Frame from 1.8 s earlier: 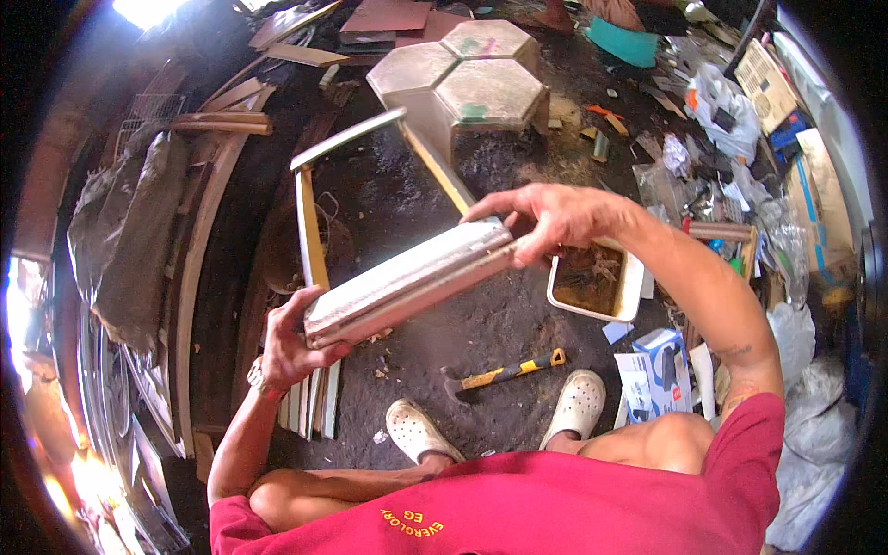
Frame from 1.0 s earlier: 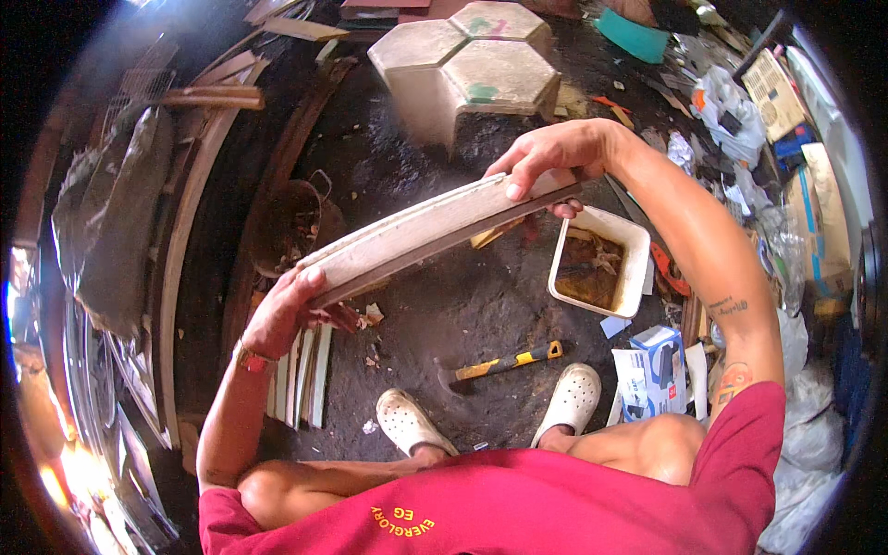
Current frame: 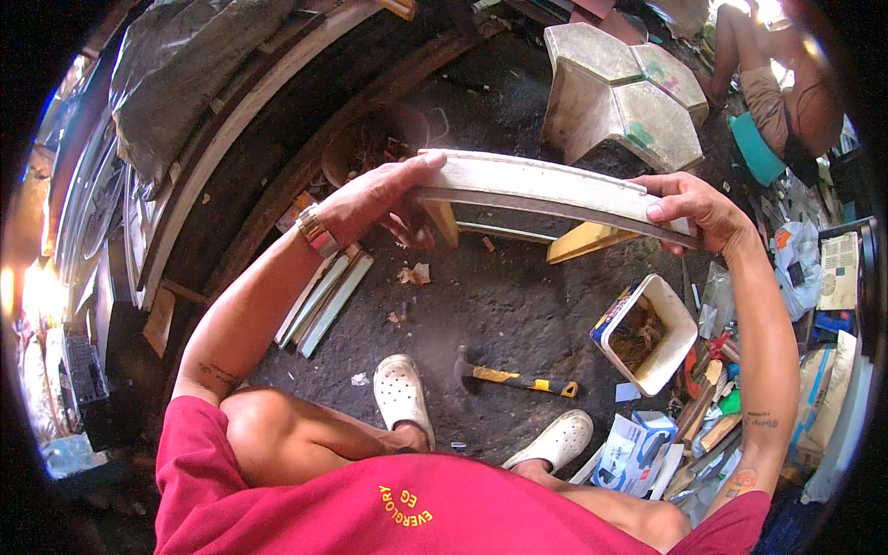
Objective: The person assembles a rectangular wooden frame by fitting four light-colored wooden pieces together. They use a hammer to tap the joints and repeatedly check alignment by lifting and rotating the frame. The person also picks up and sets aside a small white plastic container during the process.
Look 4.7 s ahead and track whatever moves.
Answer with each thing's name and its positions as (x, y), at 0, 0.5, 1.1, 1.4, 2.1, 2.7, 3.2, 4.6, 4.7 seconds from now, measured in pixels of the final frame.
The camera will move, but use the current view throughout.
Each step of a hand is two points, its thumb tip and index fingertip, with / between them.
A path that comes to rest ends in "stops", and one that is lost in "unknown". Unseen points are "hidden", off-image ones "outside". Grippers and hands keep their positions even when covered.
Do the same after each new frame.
white and yellow wooden frame: (544, 194) (550, 187) (547, 194) (549, 192) (554, 209) (557, 169) (537, 155) (563, 166) (560, 166)
left hand: (437, 155)/(449, 180) (422, 141)/(435, 168) (430, 149)/(443, 176) (431, 153)/(445, 174) (428, 184)/(450, 186) (417, 134)/(427, 160) (417, 128)/(416, 89) (432, 167)/(450, 143) (432, 170)/(456, 141)
right hand: (652, 213)/(621, 195) (648, 209)/(614, 186) (650, 214)/(614, 194) (650, 212)/(617, 195) (659, 242)/(625, 208) (740, 274)/(739, 257) (679, 324)/(680, 316) (653, 325)/(650, 314) (691, 304)/(687, 293)

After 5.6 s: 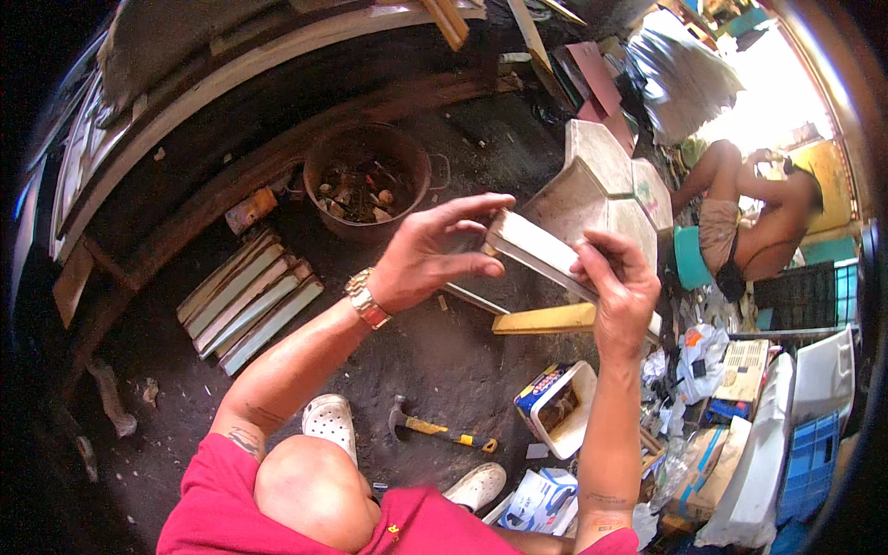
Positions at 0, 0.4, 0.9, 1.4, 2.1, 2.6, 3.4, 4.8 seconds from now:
white and yellow wooden frame: (555, 264) (558, 262) (557, 263) (554, 265) (536, 265) (540, 271) (540, 264) (562, 277)
claw hammer with yellow and black handle: (440, 432) (440, 432) (440, 432) (440, 432) (440, 432) (440, 432) (440, 432) (661, 293)
left hand: (498, 277)/(510, 199) (508, 284)/(518, 210) (510, 283)/(517, 213) (507, 276)/(513, 219) (509, 274)/(506, 211) (505, 247)/(509, 220) (509, 236)/(517, 217) (508, 228)/(518, 213)
right hand: (581, 250)/(587, 233) (610, 262)/(617, 246) (607, 264)/(616, 248) (600, 261)/(607, 245) (530, 237)/(531, 224) (526, 233)/(523, 219) (540, 224)/(535, 211) (630, 328)/(646, 275)

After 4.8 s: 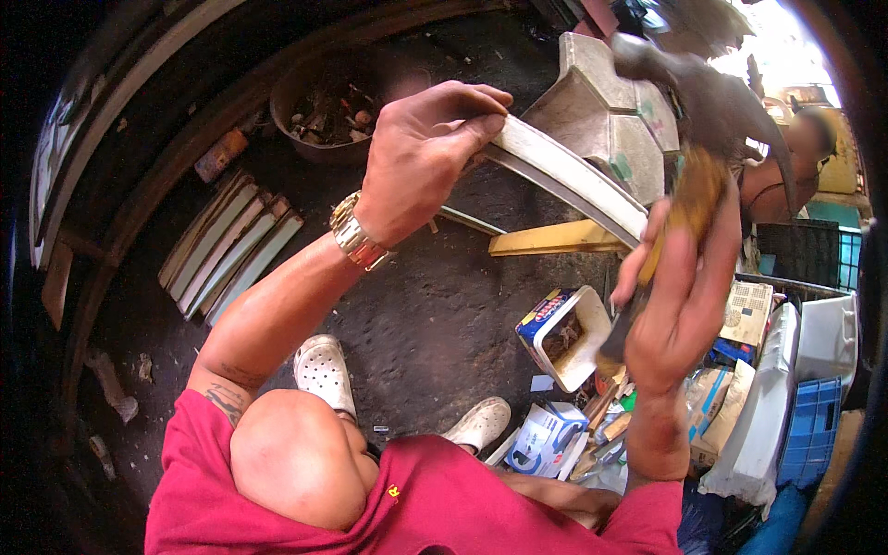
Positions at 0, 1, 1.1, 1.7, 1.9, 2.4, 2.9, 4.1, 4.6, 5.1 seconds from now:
white and yellow wooden frame: (566, 180) (581, 185) (584, 183) (583, 178) (552, 158) (531, 158) (577, 168) (566, 168) (568, 168) (558, 165)
claw hammer with yellow and black handle: (687, 201) (543, 291) (522, 319) (460, 355) (460, 355) (460, 355) (460, 355) (641, 192) (664, 184) (609, 184)
left hand: (497, 124)/(508, 108) (502, 132)/(505, 108) (503, 136)/(505, 107) (497, 147)/(500, 97) (502, 146)/(499, 94) (503, 157)/(506, 100) (505, 158)/(507, 107) (500, 173)/(502, 117) stops
right hand: (652, 241)/(666, 180) (548, 321)/(566, 269) (514, 337)/(525, 291) (490, 291)/(488, 269) (542, 123)/(543, 106) (517, 119)/(515, 108) (525, 235)/(528, 216) (639, 212)/(654, 134) (651, 206)/(672, 140) (608, 208)/(623, 135)

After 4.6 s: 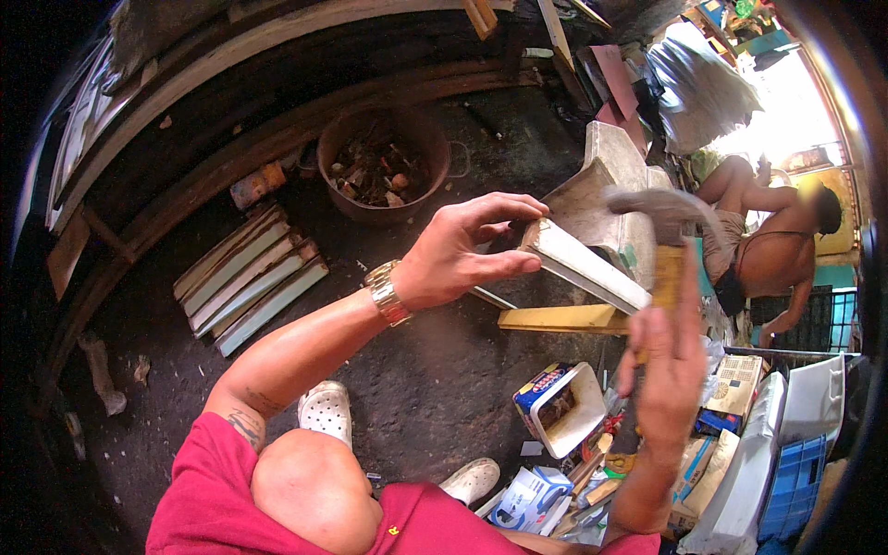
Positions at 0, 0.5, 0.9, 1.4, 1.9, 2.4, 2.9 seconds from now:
claw hammer with yellow and black handle: (666, 289) (621, 286) (636, 283) (675, 294) (611, 287) (635, 281) (614, 282)
left hand: (534, 270)/(543, 218) (533, 270)/(541, 220) (532, 273)/(541, 220) (529, 275)/(541, 221) (528, 275)/(537, 221) (530, 271)/(528, 199) (528, 273)/(520, 198)
right hand: (654, 309)/(678, 251) (619, 309)/(639, 245) (630, 306)/(650, 243) (661, 320)/(692, 261) (630, 304)/(655, 240) (598, 315)/(623, 238) (601, 311)/(626, 240)

